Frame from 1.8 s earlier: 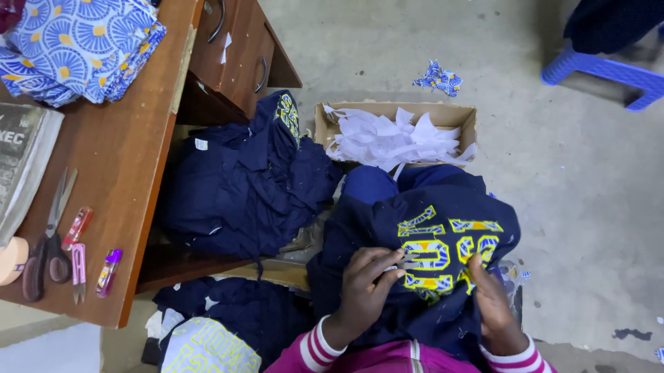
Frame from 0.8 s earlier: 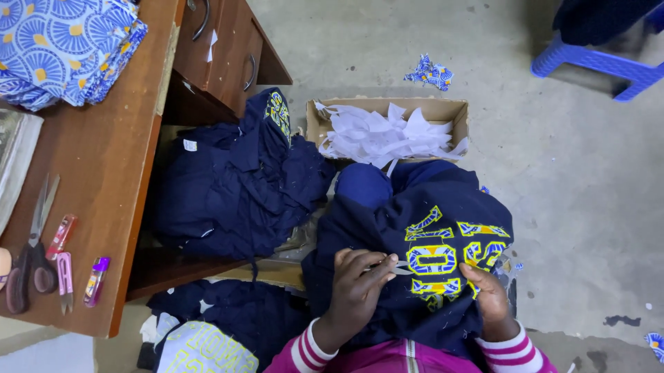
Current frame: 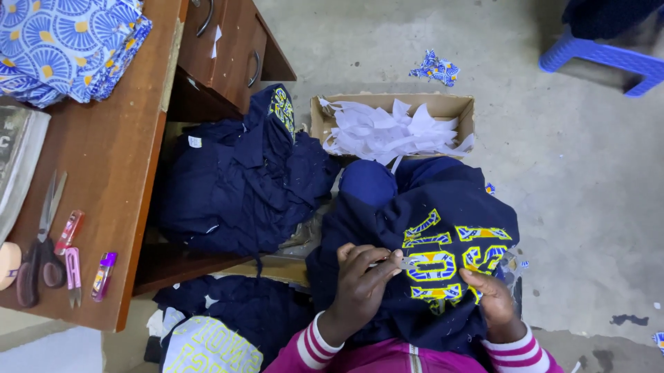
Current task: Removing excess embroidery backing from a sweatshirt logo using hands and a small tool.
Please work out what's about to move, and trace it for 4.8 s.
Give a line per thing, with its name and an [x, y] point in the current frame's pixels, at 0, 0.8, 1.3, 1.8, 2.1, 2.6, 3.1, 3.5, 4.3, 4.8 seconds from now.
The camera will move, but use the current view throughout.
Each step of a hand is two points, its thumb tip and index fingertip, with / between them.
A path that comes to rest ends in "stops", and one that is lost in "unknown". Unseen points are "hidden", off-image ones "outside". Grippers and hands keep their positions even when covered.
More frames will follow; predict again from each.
small red-handled thread snips: [403, 261] [405, 272] [400, 274] [403, 275] [398, 270] [395, 270] [398, 269] [398, 271] stops
left hand: [396, 266]/[400, 255] [403, 281]/[400, 267] [400, 283]/[396, 267] [400, 282]/[401, 266] [396, 279]/[390, 264] [395, 281]/[389, 265] [398, 277]/[392, 262] [398, 277]/[393, 264] [397, 284]/[388, 266] [400, 282]/[396, 266]
right hand: [461, 270]/[451, 254] [464, 270]/[452, 253] [465, 272]/[454, 254] [464, 276]/[457, 255] [462, 277]/[448, 258] [463, 278]/[450, 255] [464, 284]/[457, 257] [465, 282]/[459, 260] [467, 295]/[462, 279] [460, 290]/[459, 275]

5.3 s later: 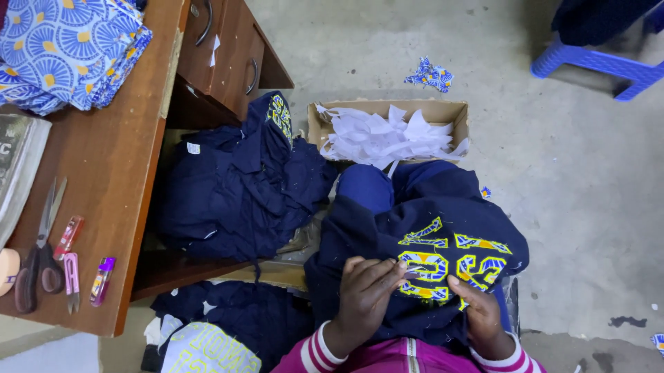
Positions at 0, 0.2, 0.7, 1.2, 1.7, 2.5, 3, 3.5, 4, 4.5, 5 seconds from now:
small red-handled thread snips: [409, 273] [412, 274] [411, 268] [421, 270] [418, 267] [424, 267] [434, 274] [425, 267] [423, 272] stops
left hand: [401, 278]/[405, 266] [398, 276]/[407, 268] [405, 274]/[406, 262] [415, 274]/[415, 259] [413, 276]/[413, 259] [414, 272]/[418, 259] [428, 278]/[428, 262] [418, 271]/[419, 257] [415, 275]/[423, 266] stops
right hand: [451, 297]/[449, 282] [453, 301]/[450, 285] [444, 287]/[445, 254] [440, 289]/[444, 258] [459, 281]/[451, 253] [455, 300]/[456, 281] [453, 283]/[447, 253] [450, 288]/[447, 259] [447, 288]/[448, 254] stops

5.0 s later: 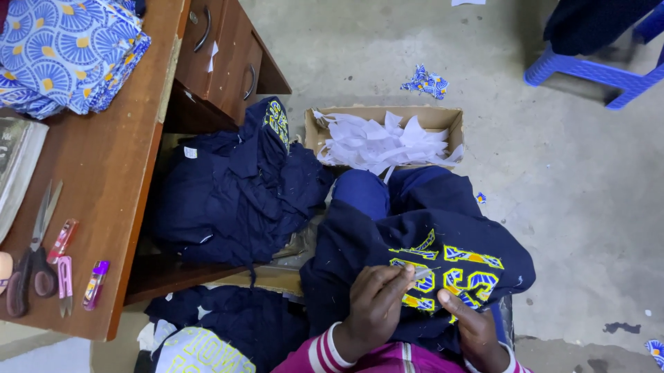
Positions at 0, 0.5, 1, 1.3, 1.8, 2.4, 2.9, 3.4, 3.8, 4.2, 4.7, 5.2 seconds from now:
navy sweatshirt with yellow-edged lettering: [411, 273] [412, 271] [413, 268] [409, 271] [403, 278] [406, 251] [405, 257] [396, 261] [407, 263] [402, 264] stops
small red-handled thread snips: [417, 275] [415, 274] [428, 310] [411, 327] [409, 288] [404, 292] [425, 313] [422, 308] [347, 253] [376, 258] [390, 272] [398, 273]
left hand: [407, 278]/[411, 267] [408, 278]/[412, 267] [435, 323]/[445, 298] [422, 344]/[439, 341] [414, 292]/[429, 292] [405, 282]/[423, 267] [418, 304]/[443, 294] [418, 306]/[436, 292] [356, 254]/[353, 230] [377, 270]/[373, 249] [390, 283]/[388, 267] [389, 279]/[395, 269]
right hand: [440, 291]/[443, 256] [442, 290]/[443, 254] [498, 257]/[470, 241] [459, 255]/[450, 237] [447, 252]/[423, 255] [442, 265]/[449, 235] [489, 247]/[452, 237] [431, 263]/[424, 261] [443, 271]/[437, 255] [422, 268]/[431, 240] [430, 279]/[427, 265] [441, 293]/[426, 282]

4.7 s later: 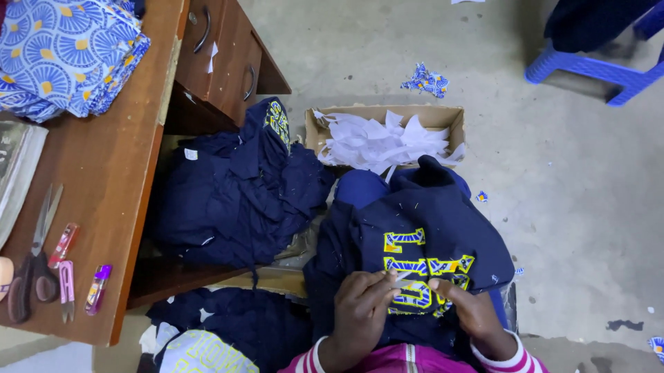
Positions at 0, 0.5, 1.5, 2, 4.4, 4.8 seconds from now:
small red-handled thread snips: [396, 277] [404, 278] [395, 275] [386, 267] [389, 261] [356, 251]
left hand: [397, 288]/[395, 272] [395, 284]/[401, 274] [390, 282]/[389, 268] [382, 275]/[379, 260] [379, 269]/[383, 259] [388, 259]/[370, 230]
right hand: [436, 284]/[433, 269] [446, 297]/[432, 286] [433, 295]/[434, 277] [438, 308]/[422, 266] unknown

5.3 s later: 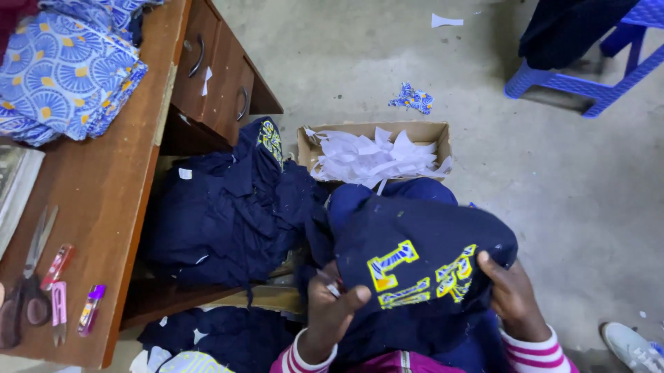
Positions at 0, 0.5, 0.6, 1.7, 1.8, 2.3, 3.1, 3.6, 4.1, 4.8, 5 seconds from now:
navy sweatshirt with yellow-edged lettering: [407, 274] [407, 284] [401, 285] [416, 288] [417, 284] [422, 296] [403, 309] [396, 292] [384, 280] [392, 291] [392, 294]
small red-handled thread snips: [330, 285] [355, 274] [347, 270] [347, 267] [348, 262] [360, 275] hidden hidden hidden [402, 311] [323, 270]
left hand: [368, 284]/[366, 254] [384, 292]/[392, 257] [377, 284]/[379, 250] [375, 277]/[375, 245] [377, 275]/[376, 241] [390, 294]/[393, 253] [405, 366]/[422, 368] [369, 275]/[380, 252] [421, 272]/[408, 269] [391, 314]/[412, 298] [338, 266]/[346, 259]
right hand: [474, 254]/[464, 234] [439, 262]/[432, 248] [443, 265]/[436, 256] outside outside [494, 274]/[517, 279] [434, 294]/[417, 276] [431, 272]/[417, 265] [425, 268]/[416, 264] [434, 264]/[418, 255] [438, 266]/[421, 256]

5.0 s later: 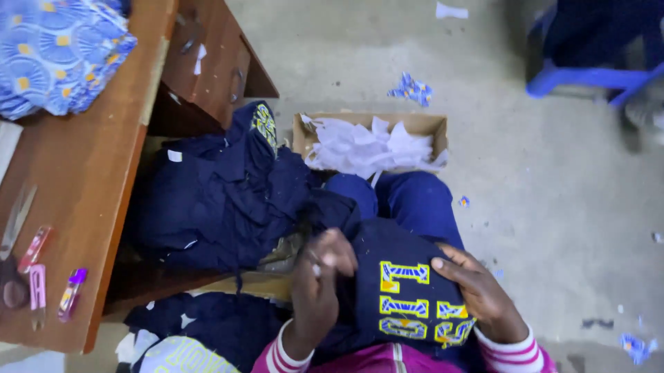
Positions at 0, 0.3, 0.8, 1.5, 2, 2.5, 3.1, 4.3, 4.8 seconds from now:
navy sweatshirt with yellow-edged lettering: [386, 288] [384, 288] [385, 289] [385, 288] [385, 289] [385, 291] [396, 279] [399, 266] [402, 261]
small red-handled thread snips: [316, 264] [392, 270] [402, 277] [405, 277] [407, 279] [404, 287] [361, 266] [323, 253] [339, 249]
left hand: [332, 261]/[340, 253] [393, 284]/[390, 249] [397, 282]/[405, 264] [399, 282]/[405, 264] [396, 281]/[407, 264] [395, 291]/[402, 275] [383, 275]/[366, 272] [356, 254]/[353, 234] [359, 259]/[328, 228]
right hand: [433, 262]/[416, 251] [428, 267]/[441, 274] [431, 269]/[445, 279] [429, 272]/[450, 284] [430, 272]/[451, 283] [436, 265]/[448, 278] [455, 228]/[461, 241] [450, 300]/[446, 281] [418, 280]/[419, 253]

